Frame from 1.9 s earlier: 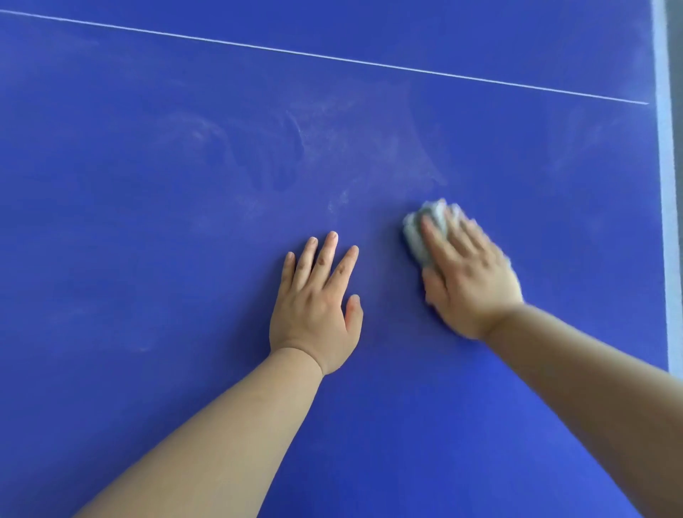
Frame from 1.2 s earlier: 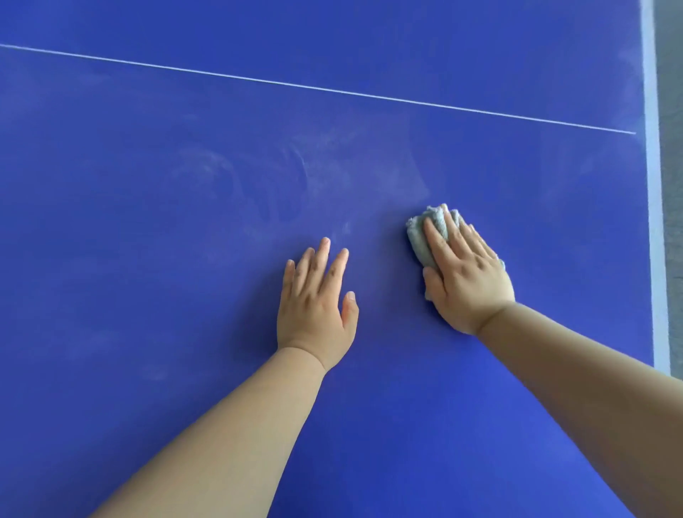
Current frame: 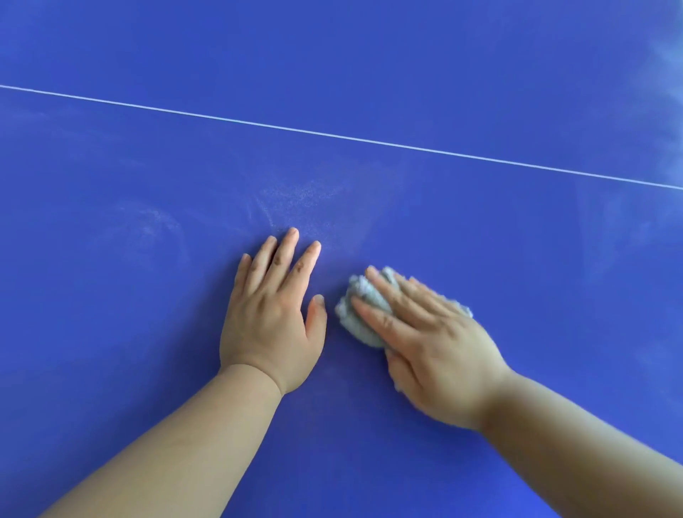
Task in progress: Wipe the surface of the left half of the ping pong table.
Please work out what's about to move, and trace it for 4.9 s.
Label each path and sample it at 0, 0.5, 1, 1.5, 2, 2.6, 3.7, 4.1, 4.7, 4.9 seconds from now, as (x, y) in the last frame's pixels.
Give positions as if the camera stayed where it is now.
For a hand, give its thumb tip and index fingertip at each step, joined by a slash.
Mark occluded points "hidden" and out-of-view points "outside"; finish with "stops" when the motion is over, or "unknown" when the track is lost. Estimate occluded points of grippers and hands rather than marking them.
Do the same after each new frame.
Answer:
light blue-gray cleaning cloth: (384, 304) (370, 302) (348, 276) (321, 215) (356, 199) (368, 241) (352, 274) (320, 284) (316, 349) outside
left hand: (313, 295)/(310, 244) (312, 297)/(308, 244) (311, 294)/(292, 237) (312, 297)/(276, 237) (313, 300)/(277, 238) (272, 420)/(246, 344) (271, 423)/(252, 340) (271, 423)/(253, 341) (273, 425)/(251, 343) (262, 450)/(255, 370)
right hand: (402, 343)/(365, 292) (388, 342)/(335, 301) (367, 308)/(322, 267) (341, 241)/(296, 208) (370, 233)/(330, 194) (372, 277)/(355, 221) (357, 321)/(333, 260) (333, 319)/(299, 271) (325, 392)/(294, 329) outside/(279, 504)

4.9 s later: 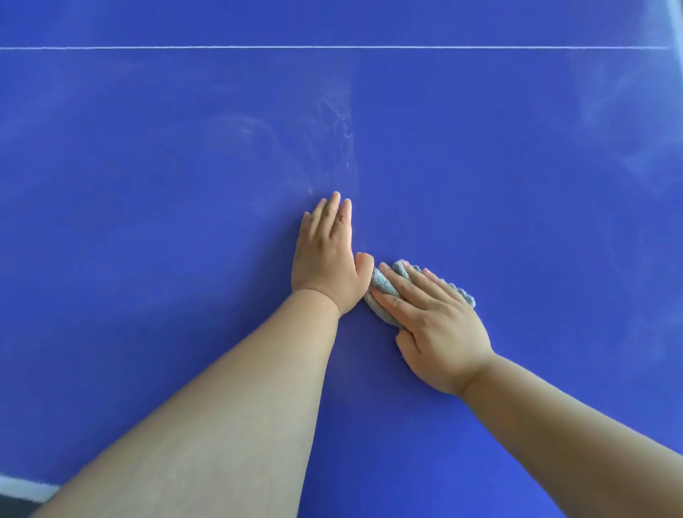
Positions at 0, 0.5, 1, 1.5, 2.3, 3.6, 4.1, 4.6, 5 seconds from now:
light blue-gray cleaning cloth: (403, 293) (398, 214) (382, 251) (388, 382) (402, 383) (408, 437) (429, 432) (381, 424) (270, 509)
left hand: (360, 254)/(346, 205) (317, 359)/(303, 300) (319, 361)/(304, 300) (320, 360)/(305, 299) (311, 445)/(301, 378) (307, 442)/(302, 378) (281, 445)/(269, 384) (220, 432)/(207, 371) (224, 434)/(210, 372)
right hand: (414, 324)/(378, 285) (402, 245)/(377, 205) (394, 282)/(365, 242) (400, 413)/(364, 369) (383, 420)/(380, 357) (376, 474)/(381, 412) (387, 450)/(410, 391) (352, 452)/(368, 395) outside/(241, 489)

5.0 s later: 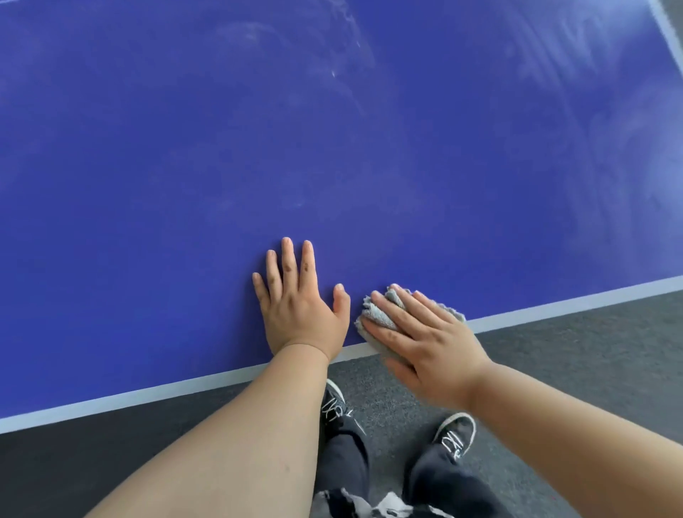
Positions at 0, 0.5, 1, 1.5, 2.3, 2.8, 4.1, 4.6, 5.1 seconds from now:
light blue-gray cleaning cloth: (396, 319) (391, 313) (407, 203) (410, 171) (387, 296) (370, 236) (405, 123) (406, 90) (377, 118)
left hand: (334, 286)/(302, 246) (334, 285)/(300, 244) (335, 285)/(301, 244) (332, 284)/(300, 245) (332, 282)/(301, 244) (331, 284)/(301, 245) (312, 172)/(288, 137) (310, 171)/(289, 139) (309, 153)/(292, 120)
right hand: (388, 352)/(367, 314) (380, 348)/(360, 306) (381, 232)/(381, 193) (386, 186)/(389, 153) (374, 323)/(354, 292) (359, 266)/(343, 233) (377, 143)/(387, 107) (388, 114)/(390, 76) (371, 146)/(359, 108)

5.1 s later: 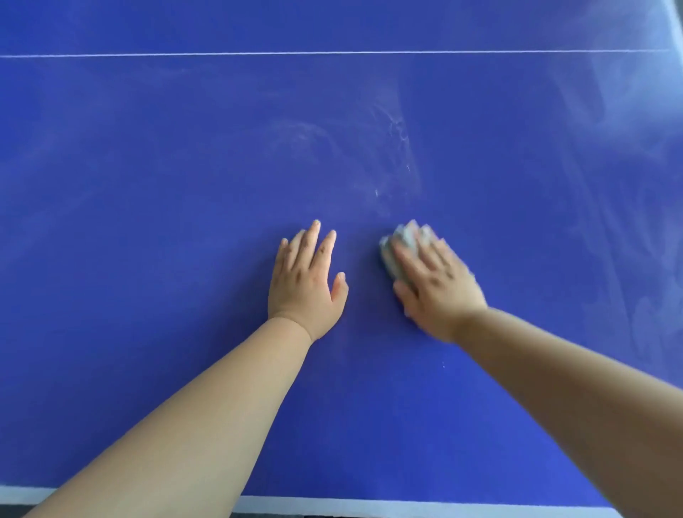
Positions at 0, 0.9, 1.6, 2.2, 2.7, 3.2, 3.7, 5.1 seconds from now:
light blue-gray cleaning cloth: (412, 254) (389, 170) (392, 110) (358, 204) (358, 170) (358, 133) (368, 65) (336, 135)
left hand: (336, 273)/(326, 234) (332, 215)/(319, 182) (325, 179)/(311, 148) (316, 144)/(305, 114) (317, 144)/(307, 115) (312, 142)/(301, 116) (313, 144)/(297, 115) (315, 164)/(295, 130)
right hand: (400, 281)/(396, 238) (377, 197)/(371, 162) (380, 128)/(384, 93) (362, 228)/(337, 206) (359, 191)/(334, 169) (364, 153)/(342, 124) (362, 88)/(353, 55) (341, 153)/(318, 134)

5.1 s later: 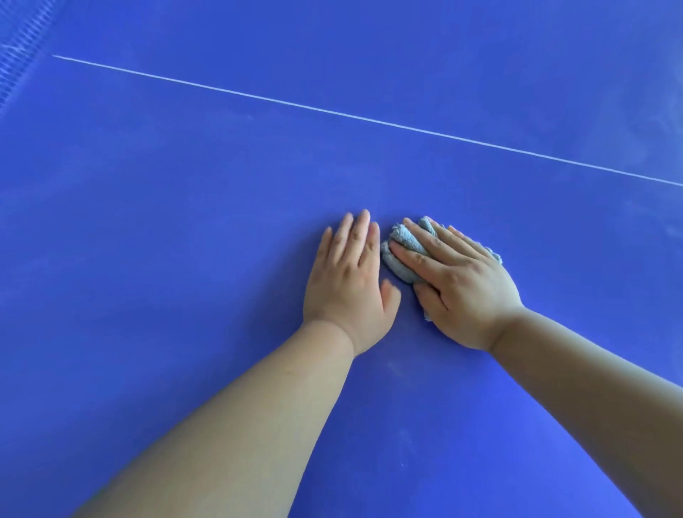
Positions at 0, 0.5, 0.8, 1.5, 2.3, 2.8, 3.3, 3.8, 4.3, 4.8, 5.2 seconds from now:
light blue-gray cleaning cloth: (423, 252) (407, 182) (388, 230) (380, 200) (373, 312) (376, 314) (381, 431) (364, 506) (364, 472) (367, 498) outside
left hand: (385, 282)/(368, 228) (345, 313)/(327, 252) (346, 315)/(328, 252) (351, 320)/(327, 249) (333, 417)/(303, 335) (333, 420)/(303, 335) (300, 495)/(283, 405) outside/(262, 460) outside/(261, 462) outside/(262, 463) outside/(261, 464)
right hand: (423, 278)/(398, 243) (399, 211)/(383, 172) (393, 255)/(370, 219) (381, 221)/(362, 185) (380, 337)/(350, 301) (380, 344)/(353, 302) (382, 455)/(355, 406) outside/(336, 486) (364, 510)/(334, 444) outside/(341, 457) outside

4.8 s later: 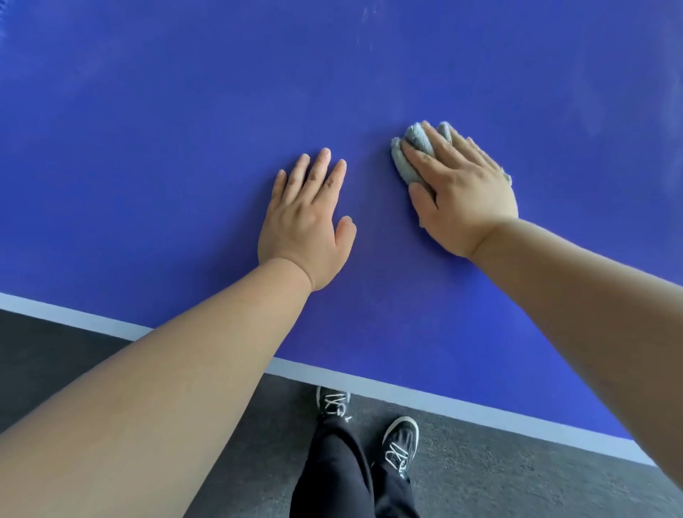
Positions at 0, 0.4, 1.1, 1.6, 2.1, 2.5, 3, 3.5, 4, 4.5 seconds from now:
light blue-gray cleaning cloth: (431, 159) (391, 291) (391, 267) (392, 234) (372, 230) (330, 336) (327, 353) (332, 251) (402, 128) (337, 202)
left hand: (344, 214)/(335, 162) (340, 212)/(335, 163) (281, 263)/(285, 213) (275, 261)/(282, 212) (263, 253)/(263, 207) (265, 254)/(263, 207) (263, 254)/(263, 207) (266, 256)/(263, 209) (285, 156)/(283, 113) (283, 143)/(287, 104)
right hand: (419, 180)/(405, 140) (391, 319)/(366, 275) (374, 293)/(370, 242) (365, 254)/(368, 206) (347, 253)/(347, 206) (332, 358)/(294, 334) (323, 388)/(287, 358) (325, 274)/(301, 241) (373, 146)/(397, 99) (335, 227)/(315, 187)

